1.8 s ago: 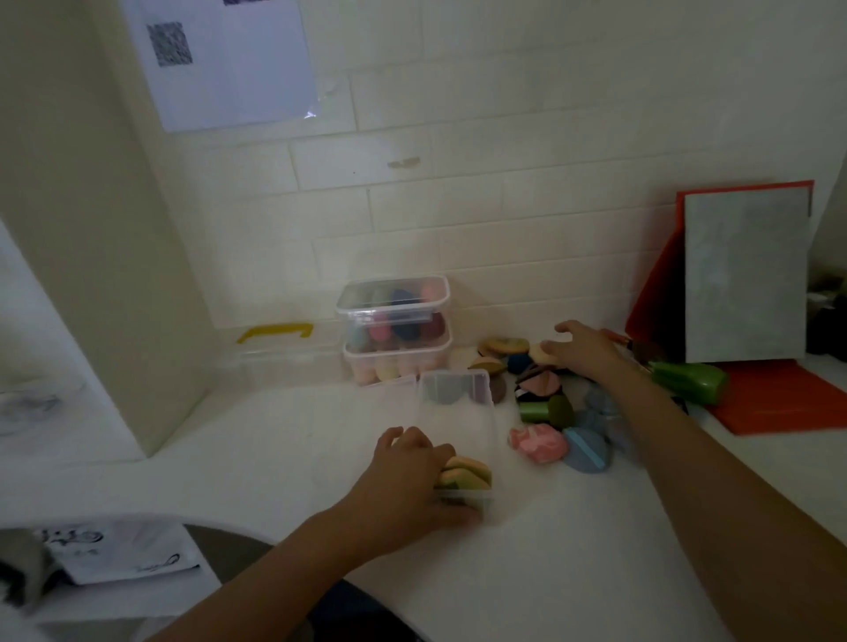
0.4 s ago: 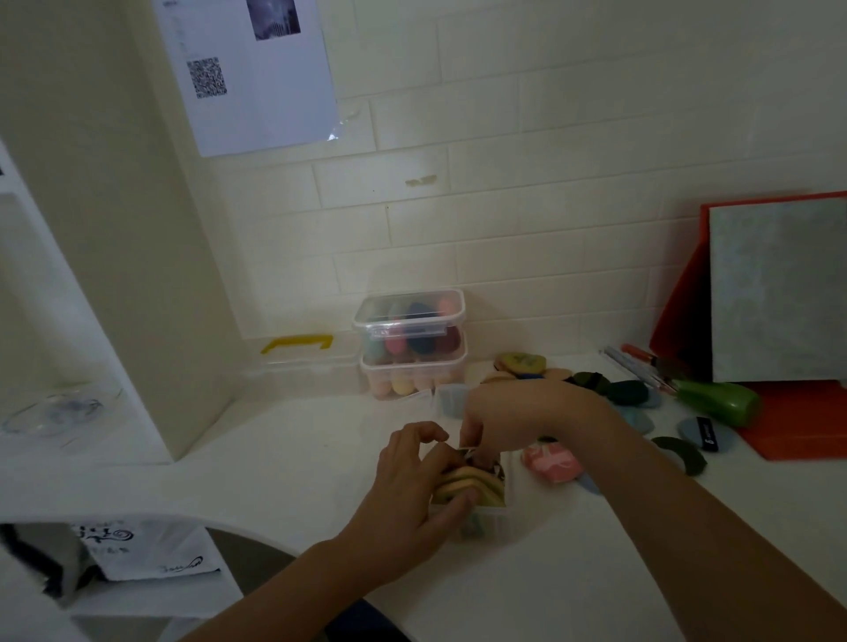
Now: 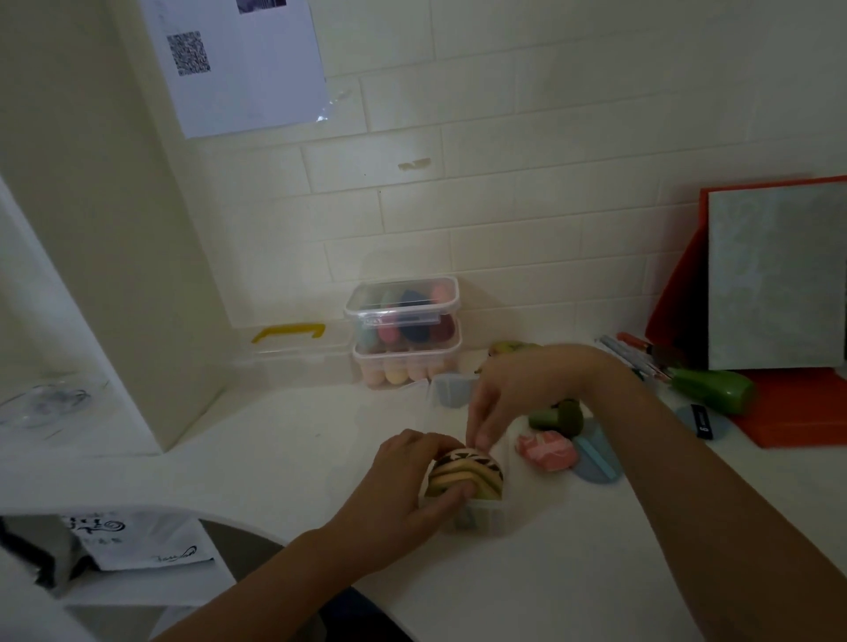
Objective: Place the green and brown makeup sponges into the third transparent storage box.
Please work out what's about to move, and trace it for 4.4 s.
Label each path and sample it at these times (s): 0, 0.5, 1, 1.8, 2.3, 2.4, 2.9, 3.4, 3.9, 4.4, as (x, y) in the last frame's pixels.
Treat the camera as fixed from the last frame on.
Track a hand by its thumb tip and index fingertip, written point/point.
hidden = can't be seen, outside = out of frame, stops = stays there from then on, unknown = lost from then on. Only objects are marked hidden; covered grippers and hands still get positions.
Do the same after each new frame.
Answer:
olive green puff with bow: (508, 348) (513, 350) (501, 352) (503, 348) (527, 322) (526, 326) (495, 345) (482, 411) (475, 449) (481, 450)
left hand: (474, 488)/(474, 451) (479, 479)/(485, 460) (482, 480)/(487, 462) (483, 480)/(486, 460) (482, 480)/(487, 459) (481, 480)/(484, 460) (480, 480)/(488, 457) (481, 484)/(487, 454) (486, 484)/(490, 443) (486, 484)/(485, 449)
right hand: (472, 443)/(463, 449) (515, 360)/(520, 336) (520, 348)/(512, 362) (510, 363)/(518, 392) (521, 325)/(546, 332) (520, 328)/(544, 320) (491, 341)/(496, 327) (475, 399)/(463, 384) (484, 446)/(461, 440) (509, 378)/(509, 380)

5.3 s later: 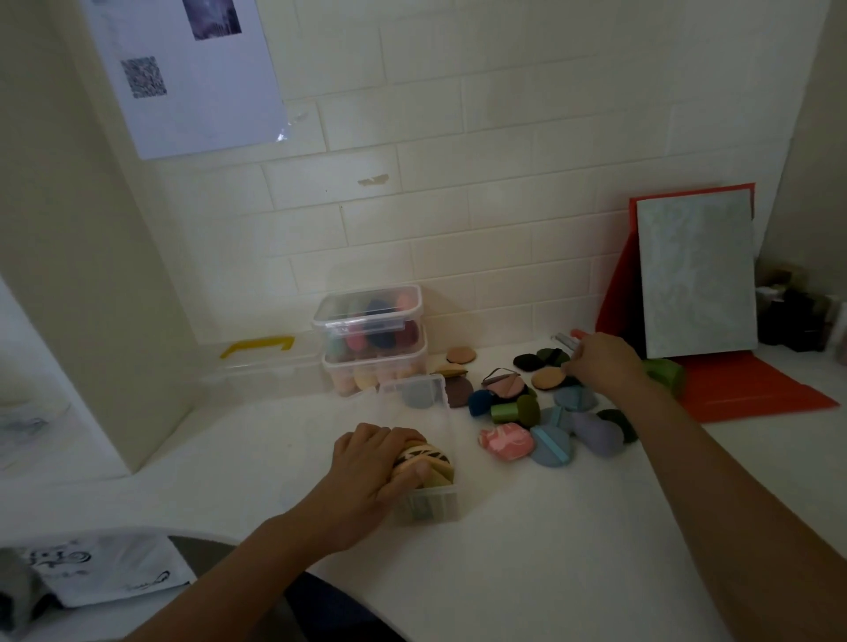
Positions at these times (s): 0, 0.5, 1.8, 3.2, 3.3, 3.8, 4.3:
clear plastic storage box: (422, 446) (422, 446) (422, 446) (422, 446) (422, 446) (395, 460) (395, 452)
beige puff with black pattern: (425, 455) (424, 456) (418, 458) (418, 458) (418, 459) (391, 450) (403, 449)
dark navy puff: hidden hidden (464, 389) (420, 439) (422, 444) (398, 433) (407, 429)
green pear-shaped sponge case: (664, 375) (664, 375) (664, 375) (664, 375) (664, 375) (618, 356) (564, 334)
left hand: (424, 464)/(435, 449) (428, 461)/(438, 457) (427, 451)/(427, 453) (457, 498)/(435, 433) (450, 495)/(431, 436) (422, 467)/(398, 413) (416, 403)/(402, 401)
right hand: (563, 367)/(576, 343) (534, 382)/(521, 381) (468, 380)/(469, 383) (420, 436)/(420, 449) (431, 401)/(431, 410) (631, 377)/(649, 357) (536, 335)/(561, 323)

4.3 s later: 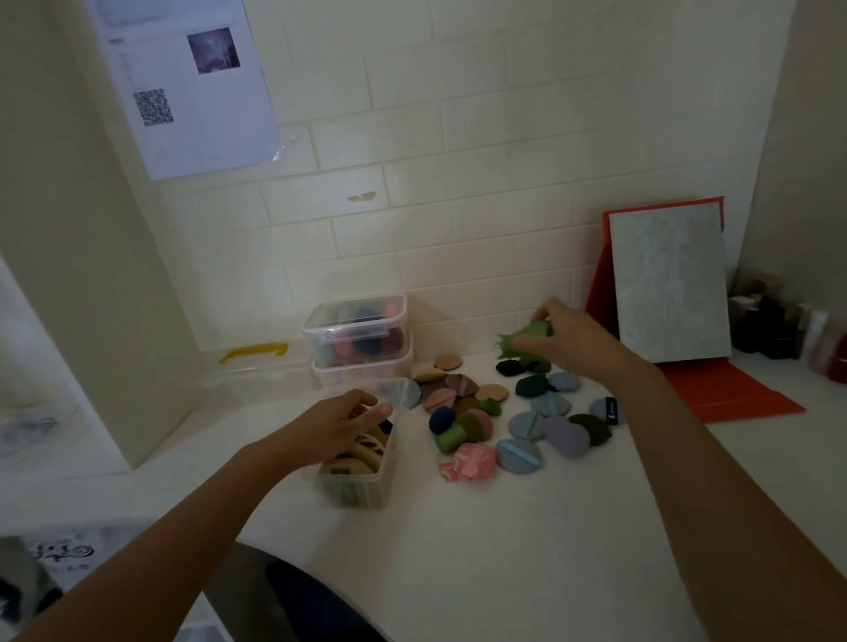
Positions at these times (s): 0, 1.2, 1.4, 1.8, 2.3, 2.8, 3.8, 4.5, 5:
green pear-shaped sponge case: (527, 339) (432, 380) (427, 388) (420, 380) (462, 402) (457, 357) (489, 368) (491, 362) (512, 371)
green case cap: hidden hidden hidden (429, 368) (513, 365) (518, 363) (530, 343) (519, 345) (523, 355)
brown sponge with green handle: (459, 433) (459, 433) (459, 433) (459, 433) (459, 433) (480, 355) (498, 348) (505, 343) hidden
left hand: (391, 404)/(382, 403) (453, 413)/(448, 391) (443, 423)/(445, 404) (438, 428)/(437, 407) (463, 426)/(457, 414) (479, 374)/(462, 376) (517, 369)/(493, 357) (495, 360)/(502, 363) (502, 351)/(529, 375)
right hand: (505, 341)/(530, 330) (407, 349)/(424, 358) (406, 353)/(421, 364) (413, 342)/(421, 362) (495, 330)/(493, 363) (478, 337)/(479, 346) (493, 338)/(491, 334) (495, 333)/(481, 326) (496, 333)/(489, 352)

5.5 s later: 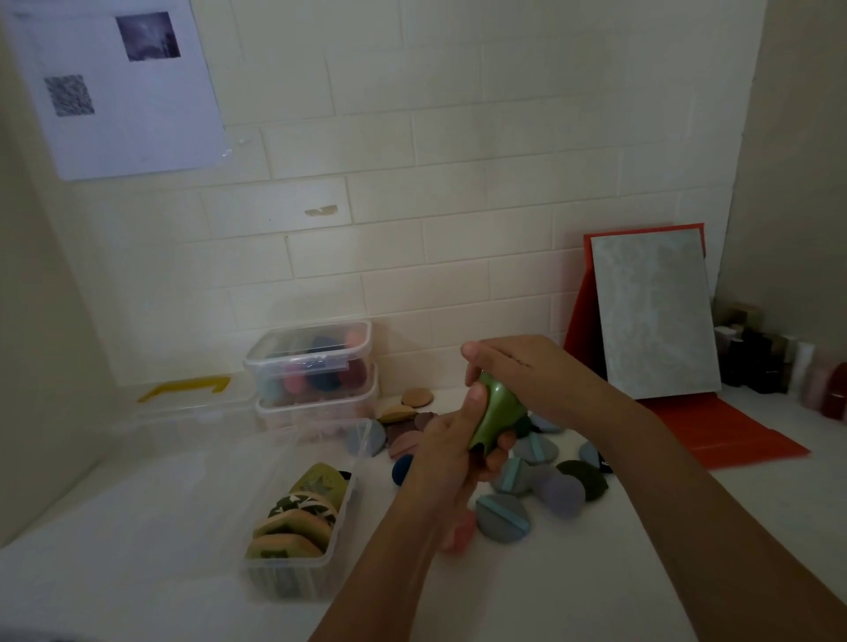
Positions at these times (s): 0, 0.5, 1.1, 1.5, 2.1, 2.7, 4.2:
clear plastic storage box: (310, 510) (310, 510) (310, 510) (283, 540) (290, 557) (322, 523) (322, 523)
beige puff with black pattern: (303, 506) (303, 506) (290, 514) (286, 534) (265, 575) (272, 567) (287, 557)
dark navy puff: (344, 475) (344, 475) (327, 491) (315, 501) (304, 529) (310, 531) hidden
green pear-shaped sponge case: (496, 412) (453, 406) (414, 407) (404, 413) (293, 458) (302, 486) (311, 448)
green case cap: (507, 388) (473, 376) (452, 400) (443, 402) hidden hidden hidden
dark blue round sponge: (404, 470) (404, 470) (404, 470) (404, 470) hidden hidden (340, 434)
left hand: (486, 385)/(521, 419) (348, 392)/(366, 392) (333, 466)/(329, 465) (331, 464)/(306, 496) (282, 483)/(294, 515) (291, 490)/(291, 522) (310, 499)/(343, 502)
right hand: (461, 341)/(466, 382) (430, 375)/(446, 373) (412, 379)/(429, 382) (403, 382)/(417, 374) (274, 468)/(305, 433) (304, 433)/(323, 431) (342, 444)/(335, 426)

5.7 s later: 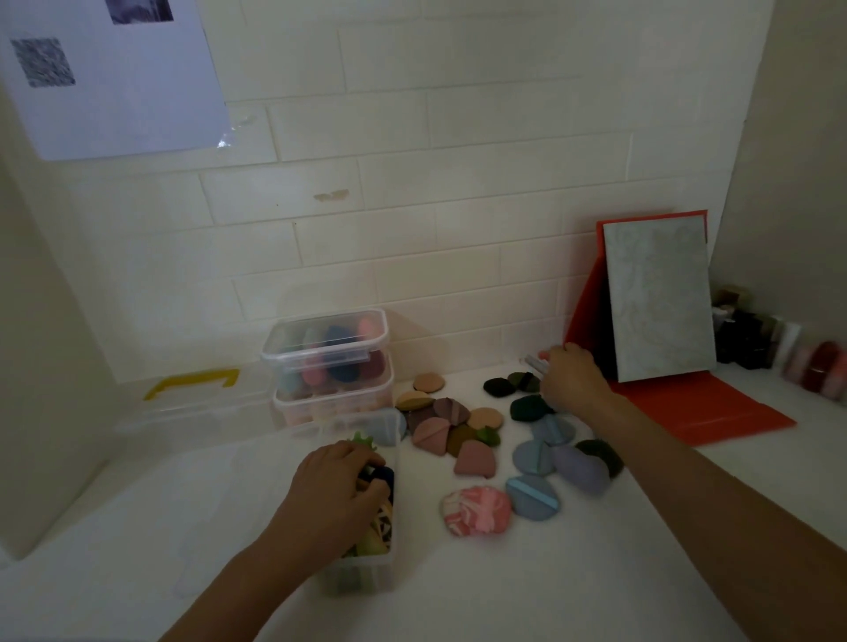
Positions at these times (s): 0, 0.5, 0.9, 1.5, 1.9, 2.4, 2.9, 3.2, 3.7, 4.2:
beige puff with black pattern: (381, 524) (382, 512) (383, 516) (393, 515) (389, 517) (396, 524) (401, 545) (409, 574) (430, 617) (405, 620)
lavender makeup sponge: (580, 469) (580, 469) (580, 469) (580, 469) (580, 469) (580, 469) (580, 469) (580, 469) (582, 467) (412, 450)
left hand: (387, 465)/(392, 448) (388, 460)/(396, 440) (388, 460)/(395, 438) (388, 456)/(387, 458) (378, 446)/(376, 451) (377, 451)/(374, 452) (384, 460)/(378, 468) (399, 476)/(392, 489) (423, 489)/(412, 504) (420, 488)/(407, 496)
right hand: (546, 383)/(548, 365) (551, 402)/(557, 349) (559, 392)/(580, 368) (453, 403)/(457, 374) (437, 433)/(422, 398) (477, 416)/(462, 407) (496, 422)/(477, 419) (586, 360)/(573, 360) (563, 479)/(569, 451) (412, 454)/(387, 448)

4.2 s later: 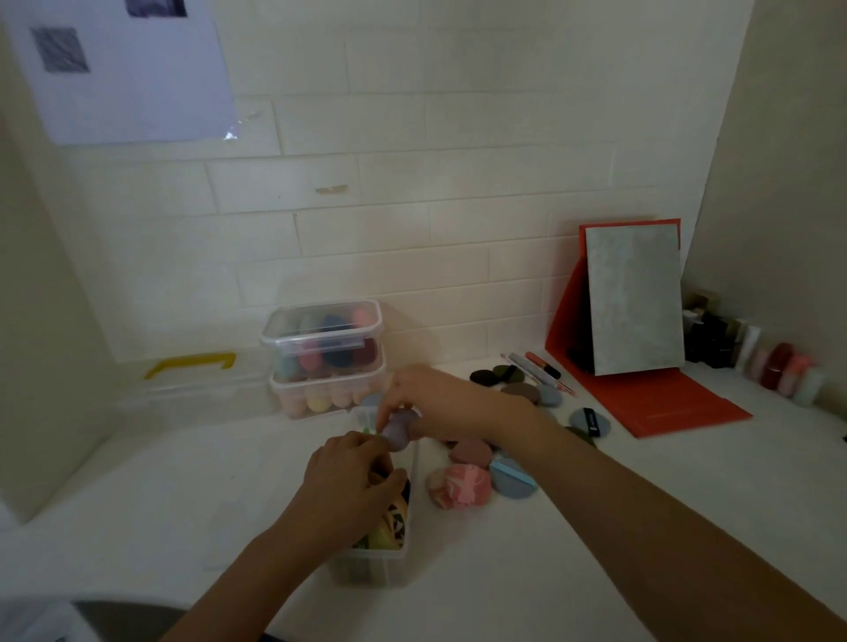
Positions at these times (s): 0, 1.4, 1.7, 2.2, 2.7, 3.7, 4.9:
clear plastic storage box: (379, 506) (379, 506) (379, 506) (340, 533) (334, 525) (332, 504) (315, 301)
clear plastic lid: (255, 500) (255, 473) (328, 416) (341, 482) (339, 480) (334, 466) (326, 277)
beige puff with black pattern: (396, 519) (312, 597) (312, 597) hidden hidden hidden hidden
green pear-shaped sponge case: (355, 432) (355, 432) (355, 432) (351, 470) (349, 471) (345, 458) (337, 281)
lavender makeup sponge: (400, 428) (387, 456) stops
left hand: (406, 462)/(394, 469) (261, 446)/(245, 408) (321, 414)/(338, 381) (365, 549)/(334, 442) (349, 532)/(332, 440) (346, 536)/(321, 436) (297, 308)/(313, 266)
right hand: (399, 432)/(376, 426) (401, 439)/(409, 428) (415, 432)/(421, 400) (413, 478)/(362, 435) (397, 475)/(368, 440) (391, 458)/(384, 419) (354, 437)/(371, 397)

